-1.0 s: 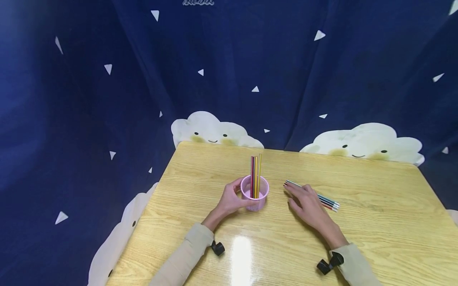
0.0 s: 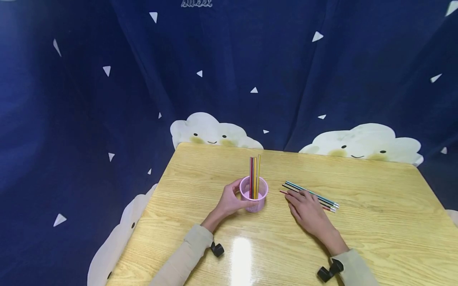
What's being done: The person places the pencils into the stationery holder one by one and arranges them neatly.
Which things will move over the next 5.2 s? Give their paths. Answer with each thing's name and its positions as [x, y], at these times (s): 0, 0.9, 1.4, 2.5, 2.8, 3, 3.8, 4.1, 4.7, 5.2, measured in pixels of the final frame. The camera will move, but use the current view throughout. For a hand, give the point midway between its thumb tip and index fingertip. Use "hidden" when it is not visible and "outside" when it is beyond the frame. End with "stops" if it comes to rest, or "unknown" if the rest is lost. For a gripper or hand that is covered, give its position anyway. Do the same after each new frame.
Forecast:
red pencil: [307, 201] [305, 208] [303, 207] [295, 195] [293, 192] [292, 189] [281, 172] [280, 167] [267, 175] [264, 179]
right hand: [288, 199] [289, 200] [290, 199] [292, 184] [292, 180] [292, 176] [284, 166] [284, 160] [270, 166] [266, 171]

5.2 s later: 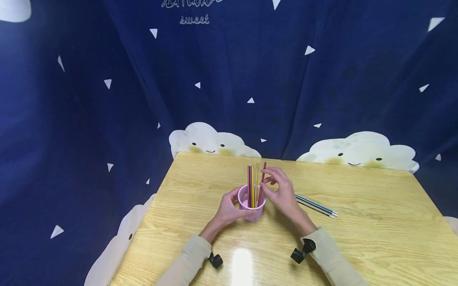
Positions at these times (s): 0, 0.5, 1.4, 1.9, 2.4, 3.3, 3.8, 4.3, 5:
black pencil: [308, 206] [308, 206] [308, 206] [308, 206] [307, 205] [306, 208] [306, 210] [304, 211] [290, 201]
right hand: [263, 178] [260, 181] [283, 195] [296, 205] [293, 206] [292, 206] [293, 206] [292, 207] [287, 191]

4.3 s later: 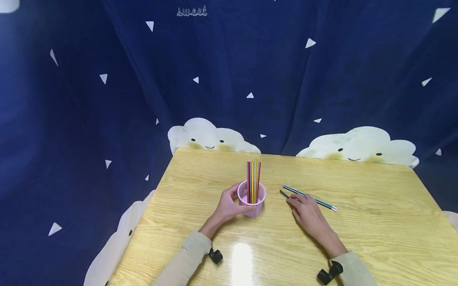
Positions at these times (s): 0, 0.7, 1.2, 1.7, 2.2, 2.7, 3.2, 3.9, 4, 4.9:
black pencil: [303, 207] [290, 197] [283, 183] [275, 168] [266, 175] [262, 183] stops
right hand: [292, 203] [287, 187] [283, 174] [278, 160] [268, 167] [262, 175] [261, 178] [273, 185] [275, 186] [290, 196]

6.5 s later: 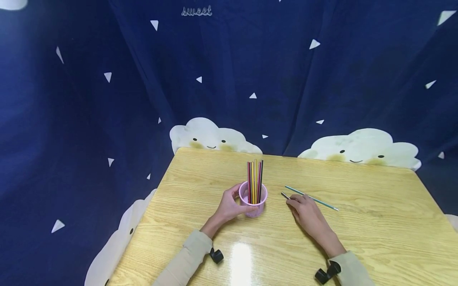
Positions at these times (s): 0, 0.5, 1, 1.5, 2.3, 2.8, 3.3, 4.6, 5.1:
dark blue pencil: [305, 211] [296, 206] [289, 193] [285, 178] [268, 175] [262, 184] stops
right hand: [290, 203] [289, 196] [290, 179] [288, 166] [271, 164] [262, 173] [260, 177] [287, 188] [292, 192]

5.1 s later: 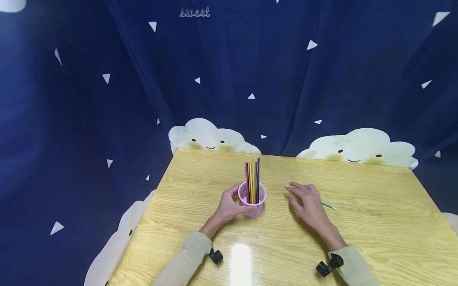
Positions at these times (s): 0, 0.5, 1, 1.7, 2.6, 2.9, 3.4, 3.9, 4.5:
teal pencil: [311, 197] [310, 198] [306, 204] [305, 205] [294, 198] [287, 194] [280, 176] [265, 177] [258, 183]
right hand: [291, 192] [293, 197] [294, 199] [295, 199] [289, 185] [286, 179] [284, 167] [267, 168] [257, 176]

